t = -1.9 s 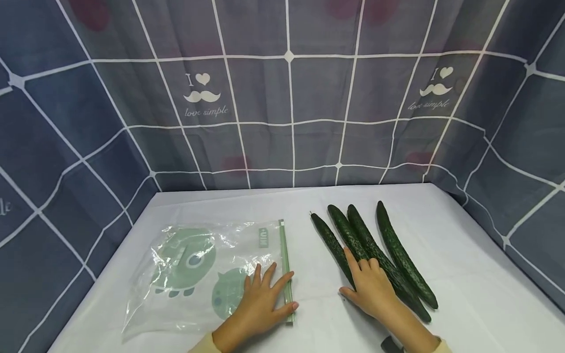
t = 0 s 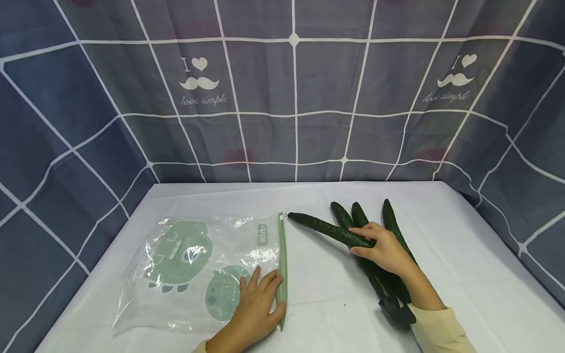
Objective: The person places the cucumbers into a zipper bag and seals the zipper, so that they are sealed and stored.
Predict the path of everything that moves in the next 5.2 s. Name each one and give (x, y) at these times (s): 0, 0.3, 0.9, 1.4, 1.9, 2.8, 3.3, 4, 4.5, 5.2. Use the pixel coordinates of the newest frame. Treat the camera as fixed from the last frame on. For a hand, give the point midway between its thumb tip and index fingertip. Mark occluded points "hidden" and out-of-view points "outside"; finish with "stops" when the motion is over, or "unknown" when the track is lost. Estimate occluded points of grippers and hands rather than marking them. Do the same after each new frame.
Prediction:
clear zipper bag with green print: (208, 273) (207, 274) (207, 276) (216, 280) (217, 286) (218, 288) (219, 287) (218, 288) (213, 295) (212, 303)
slender green cucumber: (335, 232) (336, 235) (328, 246) (315, 248) (299, 250) (261, 252) (257, 254) (259, 255) (244, 257) (218, 262)
left hand: (281, 293) (282, 291) (282, 292) (291, 301) (294, 304) (296, 309) stops
right hand: (350, 242) (354, 245) (347, 254) (336, 257) (317, 256) (280, 255) (278, 260) (300, 264) (285, 253) (268, 247)

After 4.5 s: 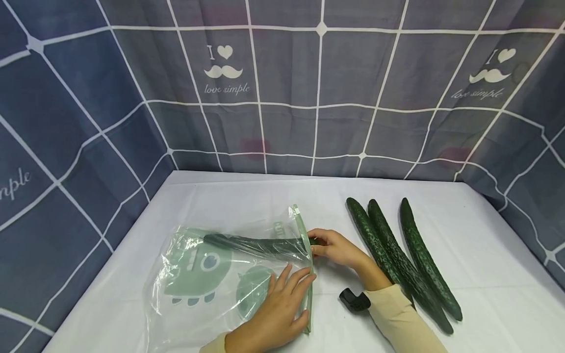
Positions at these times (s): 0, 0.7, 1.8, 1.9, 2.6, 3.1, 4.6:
slender green cucumber: (262, 247) (238, 250) (249, 235) stops
left hand: (311, 297) (313, 300) (317, 310) (317, 310) (315, 311) (312, 312) (313, 306)
right hand: (303, 246) (285, 239) (299, 234) (305, 235) (351, 252) (392, 272) (382, 285)

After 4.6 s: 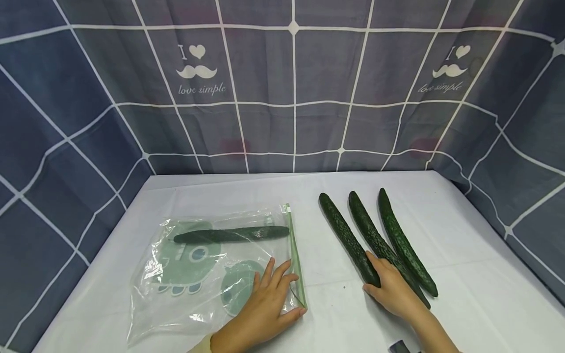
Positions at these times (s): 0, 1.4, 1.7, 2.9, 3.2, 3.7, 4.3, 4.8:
thick green cucumber: (356, 252) (362, 241) (366, 239) (363, 244) (362, 251) (355, 258) (338, 266) (328, 265)
right hand: (364, 272) (374, 257) (378, 256) (389, 270) (390, 276) (387, 281) (372, 281) (364, 277)

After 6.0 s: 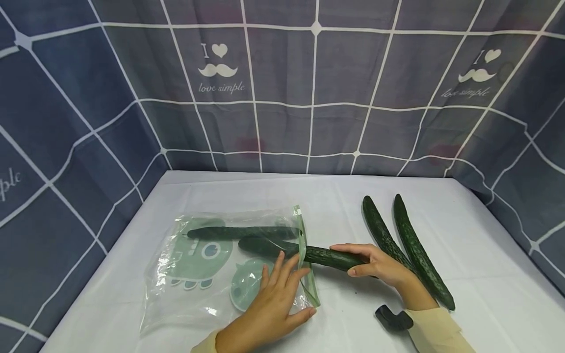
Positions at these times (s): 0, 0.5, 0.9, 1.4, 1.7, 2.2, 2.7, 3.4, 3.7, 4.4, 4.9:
thick green cucumber: (308, 254) (286, 247) (272, 246) (258, 245) (253, 245) (246, 244) (237, 243) (231, 244) stops
right hand: (339, 261) (318, 252) (305, 249) (288, 248) (282, 250) (273, 249) (267, 249) (261, 249) (276, 248) (339, 265) (380, 266)

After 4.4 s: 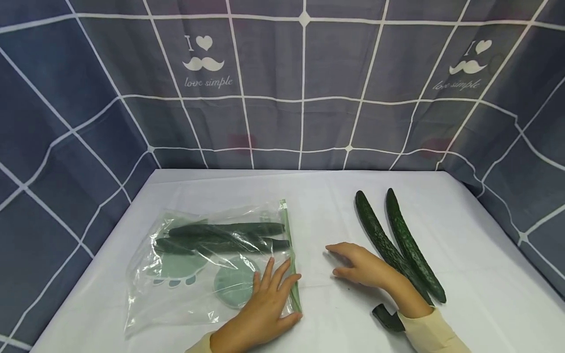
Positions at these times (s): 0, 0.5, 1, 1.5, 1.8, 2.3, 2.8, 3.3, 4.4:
long curved green cucumber: (388, 252) (388, 252) (388, 252) (394, 257) (391, 256) (396, 249) (385, 248) (366, 258) (318, 265)
right hand: (330, 262) (371, 263) (400, 269) (398, 274) (396, 275) (404, 261) (406, 267) (397, 278) (350, 274)

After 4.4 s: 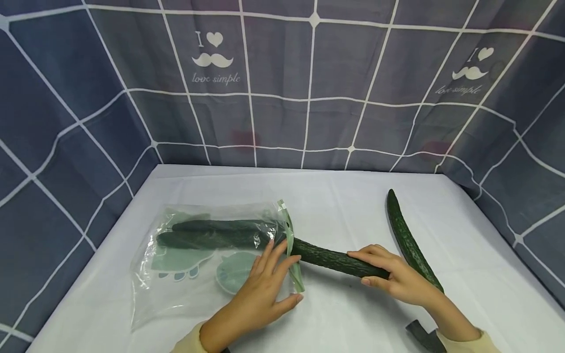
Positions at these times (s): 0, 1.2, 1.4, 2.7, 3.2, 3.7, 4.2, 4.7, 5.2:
long curved green cucumber: (329, 259) (261, 245) (252, 246) hidden hidden (214, 262) stops
right hand: (355, 270) (291, 255) (284, 257) unknown

